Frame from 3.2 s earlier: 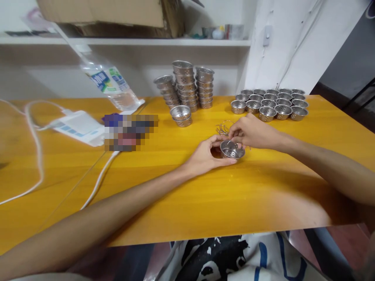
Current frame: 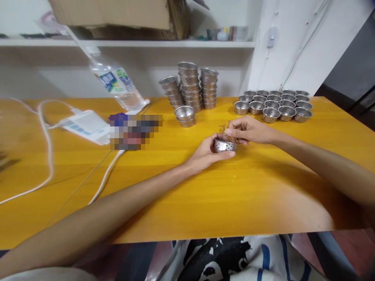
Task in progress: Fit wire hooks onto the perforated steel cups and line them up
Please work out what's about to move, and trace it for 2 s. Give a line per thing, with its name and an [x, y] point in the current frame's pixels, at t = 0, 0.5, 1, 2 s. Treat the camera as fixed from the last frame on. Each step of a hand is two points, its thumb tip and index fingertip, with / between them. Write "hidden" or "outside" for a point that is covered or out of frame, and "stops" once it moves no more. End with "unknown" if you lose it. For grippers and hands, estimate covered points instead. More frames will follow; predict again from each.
left hand: [235, 153]/[229, 141] [228, 153]/[224, 140] [227, 153]/[222, 140] [230, 151]/[222, 138]
right hand: [224, 135]/[233, 141] [220, 141]/[234, 145] [220, 142]/[234, 145] [221, 139]/[229, 142]

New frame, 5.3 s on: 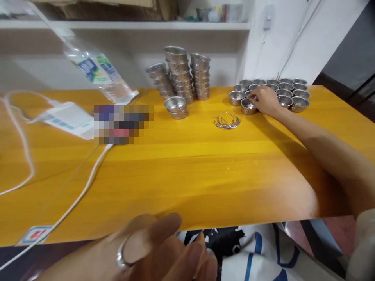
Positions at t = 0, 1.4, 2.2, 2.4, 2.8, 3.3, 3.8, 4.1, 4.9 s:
perforated steel cup: [175, 105] [175, 105] [175, 105] [175, 105] [175, 105] [175, 105] [175, 105] [174, 105] [184, 108]
perforated steel cup: [178, 112] [178, 112] [178, 112] [178, 112] [178, 112] [178, 112] [178, 112] [176, 112] [186, 115]
right hand: [252, 99]/[248, 98] [251, 98]/[247, 99] [252, 94]/[249, 97] [251, 88]/[246, 91] [235, 122]/[231, 126] [255, 277]/outside [229, 121]/[226, 118] [232, 114]/[228, 110] [227, 110]/[225, 109]

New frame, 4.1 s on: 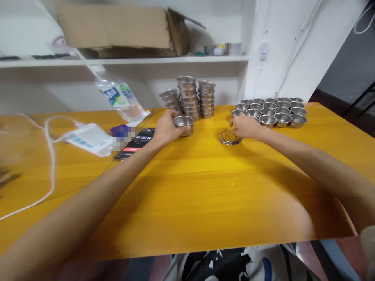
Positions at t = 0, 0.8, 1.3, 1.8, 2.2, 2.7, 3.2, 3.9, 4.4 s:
perforated steel cup: [183, 123] [192, 126] [192, 126] [221, 154] [222, 155] stops
perforated steel cup: [185, 130] [193, 132] stops
left hand: [189, 128]/[179, 115] [199, 130]/[189, 120] [201, 135]/[187, 120] [201, 136]/[197, 122] [228, 168]/[223, 134] [226, 168]/[226, 142] [225, 168]/[223, 140] [225, 168]/[220, 146] [225, 168]/[219, 146]
right hand: [236, 130]/[231, 126] [231, 127]/[229, 125] [179, 116]/[180, 107] [213, 159]/[211, 147] [222, 135]/[223, 130] [224, 135]/[221, 132] unknown

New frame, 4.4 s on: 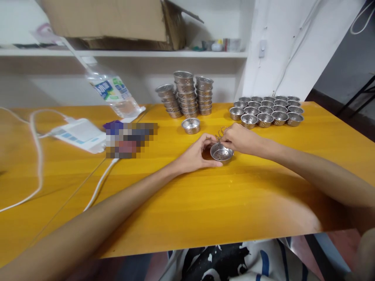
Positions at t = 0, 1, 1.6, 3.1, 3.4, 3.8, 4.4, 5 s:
perforated steel cup: [221, 153] [220, 153] [220, 153] [215, 150] [212, 151] stops
curved wire hook: [221, 144] [220, 144] [220, 143] [216, 144] [214, 147] [214, 152] stops
left hand: [222, 165]/[217, 143] [205, 138]/[201, 136] [204, 133]/[204, 132] [225, 160]/[219, 148] [222, 160]/[219, 149] [219, 162]/[218, 151] stops
right hand: [224, 142]/[228, 149] [223, 142]/[228, 148] [224, 141]/[227, 147] [215, 140]/[218, 147] [216, 152]/[219, 154] [215, 156]/[220, 157] stops

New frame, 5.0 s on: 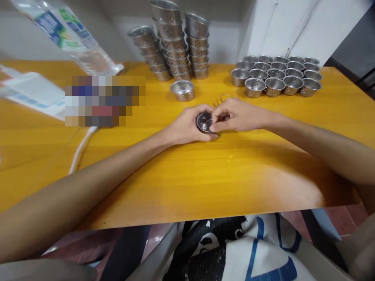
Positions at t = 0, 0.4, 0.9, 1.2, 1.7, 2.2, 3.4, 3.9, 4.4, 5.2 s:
perforated steel cup: [206, 123] [210, 121] [211, 116] [196, 100] [227, 86] [234, 86] [237, 85] stops
perforated steel cup: [141, 36] [141, 36] [141, 36] [141, 36] [141, 36] [141, 36] [141, 36] [135, 24] [194, 2] [232, 145]
bunch of wire hooks: [223, 103] [224, 103] [226, 102] [226, 107] [227, 128] [230, 126] [239, 122] stops
left hand: [218, 137]/[215, 121] [218, 134]/[212, 115] [218, 129]/[211, 106] [208, 109]/[195, 91] [232, 98]/[229, 82] [239, 96]/[232, 80] unknown
right hand: [212, 130]/[217, 132] [213, 121]/[210, 113] [220, 100]/[220, 100] [217, 113]/[214, 103] [230, 139]/[221, 131] [229, 137]/[224, 128] [232, 136]/[226, 129] [229, 139]/[226, 129] [236, 132]/[232, 134] [247, 129]/[244, 132]

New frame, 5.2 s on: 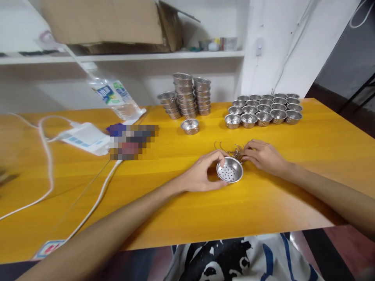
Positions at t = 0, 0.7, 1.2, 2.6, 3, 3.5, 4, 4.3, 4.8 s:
perforated steel cup: [230, 170] [233, 171] [233, 172] [226, 169] [233, 179] [234, 175] stops
left hand: [229, 184]/[222, 169] [233, 188]/[228, 159] [234, 188]/[225, 168] [225, 179]/[231, 165] [234, 191]/[238, 173] [236, 187]/[231, 162] [237, 185]/[231, 166] [237, 184]/[232, 162] [238, 185]/[237, 168]
right hand: [244, 155]/[242, 157] [242, 158]/[238, 159] [243, 159]/[237, 157] [239, 151]/[234, 144] [235, 161]/[233, 163] [239, 157]/[236, 161] [238, 158]/[235, 165] [240, 157]/[237, 164] [238, 156]/[235, 157]

